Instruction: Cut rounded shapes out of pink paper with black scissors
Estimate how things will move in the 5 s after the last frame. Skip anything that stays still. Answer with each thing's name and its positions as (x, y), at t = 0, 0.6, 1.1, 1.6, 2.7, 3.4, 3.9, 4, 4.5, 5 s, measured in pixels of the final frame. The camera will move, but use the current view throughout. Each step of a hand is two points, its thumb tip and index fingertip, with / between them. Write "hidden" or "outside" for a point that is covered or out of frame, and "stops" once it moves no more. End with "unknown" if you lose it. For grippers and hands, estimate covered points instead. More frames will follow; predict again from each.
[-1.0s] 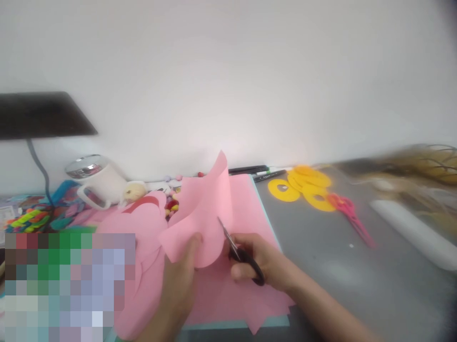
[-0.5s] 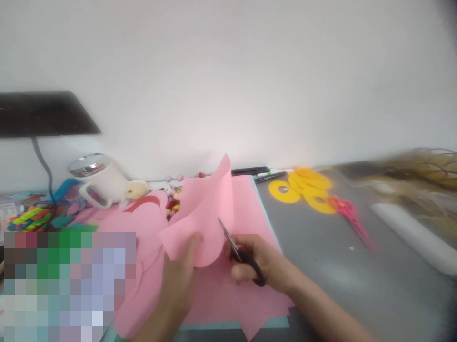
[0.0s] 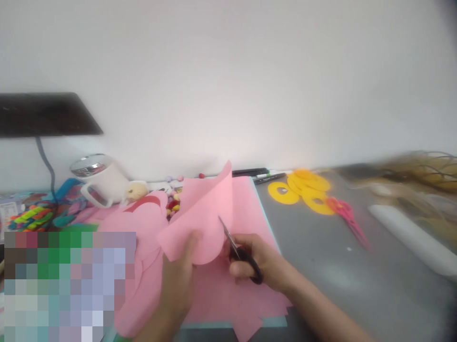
left hand: (196, 244)/(197, 236) (207, 233)/(205, 248) (211, 240)/(199, 272) (213, 241)/(198, 272) (214, 241)/(195, 272) (215, 239)/(194, 270) (211, 236)/(191, 269) (211, 235)/(191, 268) (210, 236)/(191, 270) (213, 239)/(204, 274)
right hand: (225, 274)/(229, 262) (233, 271)/(229, 259) (232, 272)/(228, 259) (232, 271)/(227, 259) (232, 272)/(232, 258) (233, 280)/(233, 259) (233, 280)/(232, 259) (232, 279)/(233, 260) (231, 273)/(233, 260) (229, 272)/(233, 260)

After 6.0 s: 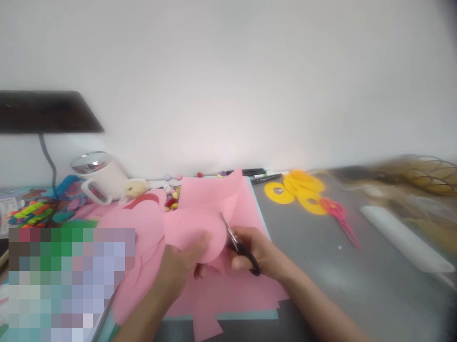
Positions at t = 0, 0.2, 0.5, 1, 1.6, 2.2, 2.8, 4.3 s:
left hand: (207, 236)/(193, 271) (206, 237)/(192, 273) (205, 238)/(191, 274) (207, 236)/(191, 274) (206, 235)/(197, 262) (209, 244)/(191, 277) stops
right hand: (233, 267)/(228, 253) (232, 267)/(226, 253) (230, 267)/(226, 253) (226, 264)/(227, 254) (223, 266)/(231, 254) (228, 263)/(226, 250) stops

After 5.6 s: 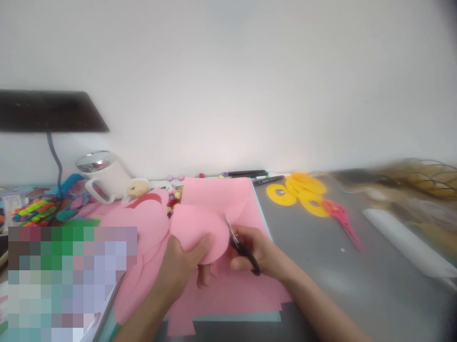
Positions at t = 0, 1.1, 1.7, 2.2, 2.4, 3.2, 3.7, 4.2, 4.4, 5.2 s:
left hand: (211, 236)/(203, 276) (215, 238)/(210, 267) (213, 236)/(212, 258) (212, 236)/(205, 272) (211, 237)/(205, 275) (212, 238)/(205, 276) (211, 240)/(206, 275) (213, 237)/(207, 269) (215, 241)/(208, 268) (213, 233)/(212, 264)

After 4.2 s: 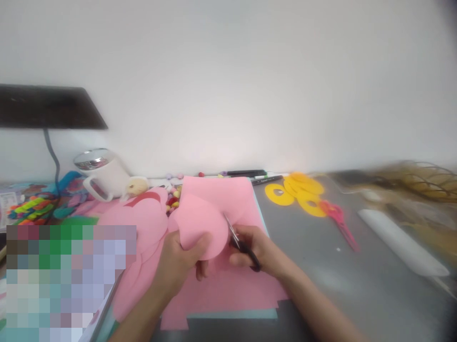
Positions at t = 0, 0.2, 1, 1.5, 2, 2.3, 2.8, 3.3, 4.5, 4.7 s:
right hand: (229, 260)/(231, 251) (228, 259)/(231, 251) (224, 265)/(226, 255) (228, 261)/(225, 248) (227, 258)/(224, 252) (228, 259)/(221, 252) (226, 260)/(229, 253) (228, 259)/(227, 251) (230, 258)/(226, 252) (228, 259)/(231, 251)

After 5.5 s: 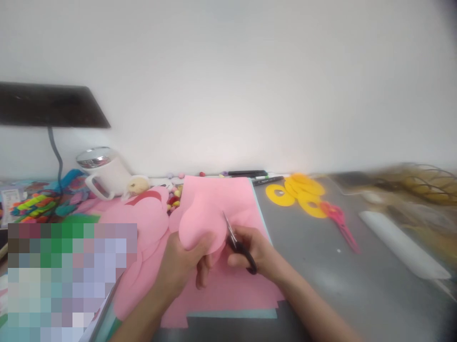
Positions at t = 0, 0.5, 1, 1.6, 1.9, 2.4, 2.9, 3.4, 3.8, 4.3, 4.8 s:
left hand: (214, 235)/(209, 268) (215, 235)/(209, 270) (214, 235)/(209, 270) (213, 234)/(208, 270) (212, 234)/(208, 270) (216, 237)/(207, 271) (217, 242)/(208, 273) (214, 236)/(204, 270) (211, 235)/(203, 269) (216, 239)/(204, 277) (216, 240)/(200, 273)

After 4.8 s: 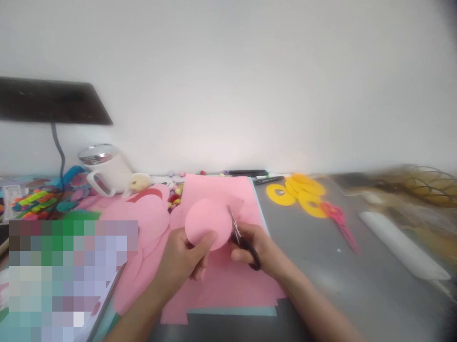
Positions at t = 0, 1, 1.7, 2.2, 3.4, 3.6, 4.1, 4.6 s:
left hand: (216, 237)/(201, 269) (215, 232)/(202, 264) (216, 235)/(199, 267) (214, 233)/(199, 263) (216, 235)/(198, 266) (216, 238)/(198, 264) (212, 231)/(196, 255) (212, 230)/(195, 255)
right hand: (231, 255)/(235, 246) (229, 254)/(237, 249) (230, 254)/(240, 246) (231, 252)/(243, 247) (232, 257)/(242, 251) (230, 258)/(245, 251) stops

